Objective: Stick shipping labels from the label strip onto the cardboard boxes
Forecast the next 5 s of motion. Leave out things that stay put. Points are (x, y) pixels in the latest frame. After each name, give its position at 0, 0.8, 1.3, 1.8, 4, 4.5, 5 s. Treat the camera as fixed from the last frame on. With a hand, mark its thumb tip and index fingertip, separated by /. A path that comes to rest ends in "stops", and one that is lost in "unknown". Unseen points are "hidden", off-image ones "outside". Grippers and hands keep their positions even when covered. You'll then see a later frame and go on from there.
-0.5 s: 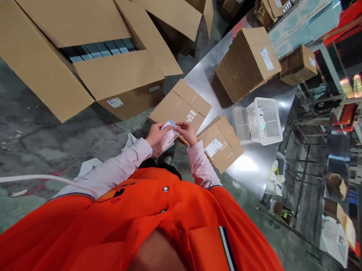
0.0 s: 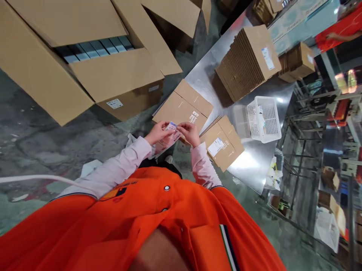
shipping label strip: (169, 135) (163, 149) (174, 136) (186, 121) (169, 124) (199, 134) (174, 143)
flat cardboard box: (184, 110) (184, 110) (190, 112) (227, 137) (225, 143) hidden hidden
flat cardboard box: hidden hidden hidden (201, 119) (187, 113) (233, 146) (231, 146)
left hand: (177, 131)/(172, 130) (162, 157)/(164, 150) unknown
right hand: (174, 126)/(177, 128) (184, 111)/(192, 103) (184, 133)/(186, 128) (224, 145)/(226, 144) (193, 130)/(199, 129) (201, 144)/(203, 136) (176, 143)/(177, 134)

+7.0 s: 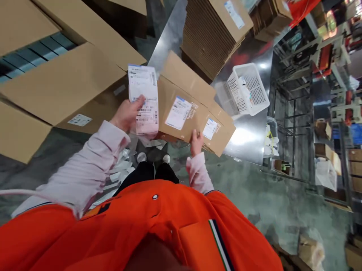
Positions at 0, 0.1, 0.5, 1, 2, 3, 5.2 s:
shipping label strip: (144, 104) (148, 99) (165, 136) (150, 139) (138, 106) (154, 137) (149, 110)
flat cardboard box: (184, 102) (201, 112) (209, 128) (209, 128) (209, 128) hidden hidden
flat cardboard box: hidden (156, 108) (156, 108) (156, 108) (163, 109) (209, 127) hidden
flat cardboard box: hidden hidden hidden hidden hidden (155, 108) (209, 117)
left hand: (144, 93)/(147, 101) (151, 98)/(153, 101) (166, 140)/(164, 136) (157, 132)/(152, 133) (137, 103)/(137, 102) (152, 129)/(145, 136) (152, 119)/(151, 119)
right hand: (195, 131)/(191, 127) (212, 135)/(203, 134) (162, 134)/(162, 134) (154, 120)/(154, 120) (171, 128)/(176, 126) (154, 127)/(154, 126) (213, 125)/(214, 126)

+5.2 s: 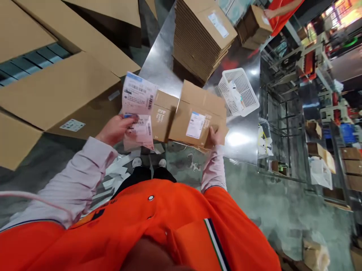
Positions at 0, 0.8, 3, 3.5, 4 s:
shipping label strip: (139, 111) (146, 136) (141, 110) (150, 140) (142, 144)
flat cardboard box: (161, 114) (161, 114) (192, 105) (204, 125) (204, 125)
left hand: (141, 120)/(141, 120) (146, 132)/(143, 137) (141, 118)/(142, 118) (152, 138)/(151, 134) (147, 138)/(143, 139)
right hand: (204, 125)/(205, 126) (149, 129)/(148, 128) (213, 126)/(208, 126) (149, 137)/(151, 137) (146, 124)/(148, 124)

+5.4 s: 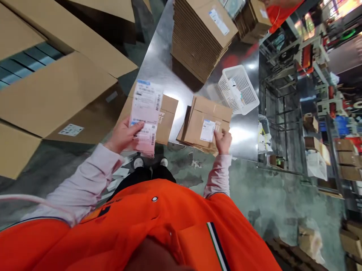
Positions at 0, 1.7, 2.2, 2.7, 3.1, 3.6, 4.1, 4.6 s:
shipping label strip: (145, 117) hidden (132, 114) (140, 145) (138, 143) (120, 162) (113, 121) (143, 136)
flat cardboard box: (163, 117) (154, 113) (206, 120) (208, 129) (208, 129) (208, 129) (208, 129) hidden
flat cardboard box: hidden hidden (143, 113) (143, 113) (143, 113) (143, 113) (148, 112) (213, 131)
right hand: (212, 130)/(217, 128) (165, 135)/(170, 133) (213, 135)/(222, 131) (138, 144)/(143, 138) (140, 127)/(144, 129) (133, 128)/(136, 115) (162, 131)/(168, 129) (193, 141)/(196, 139)

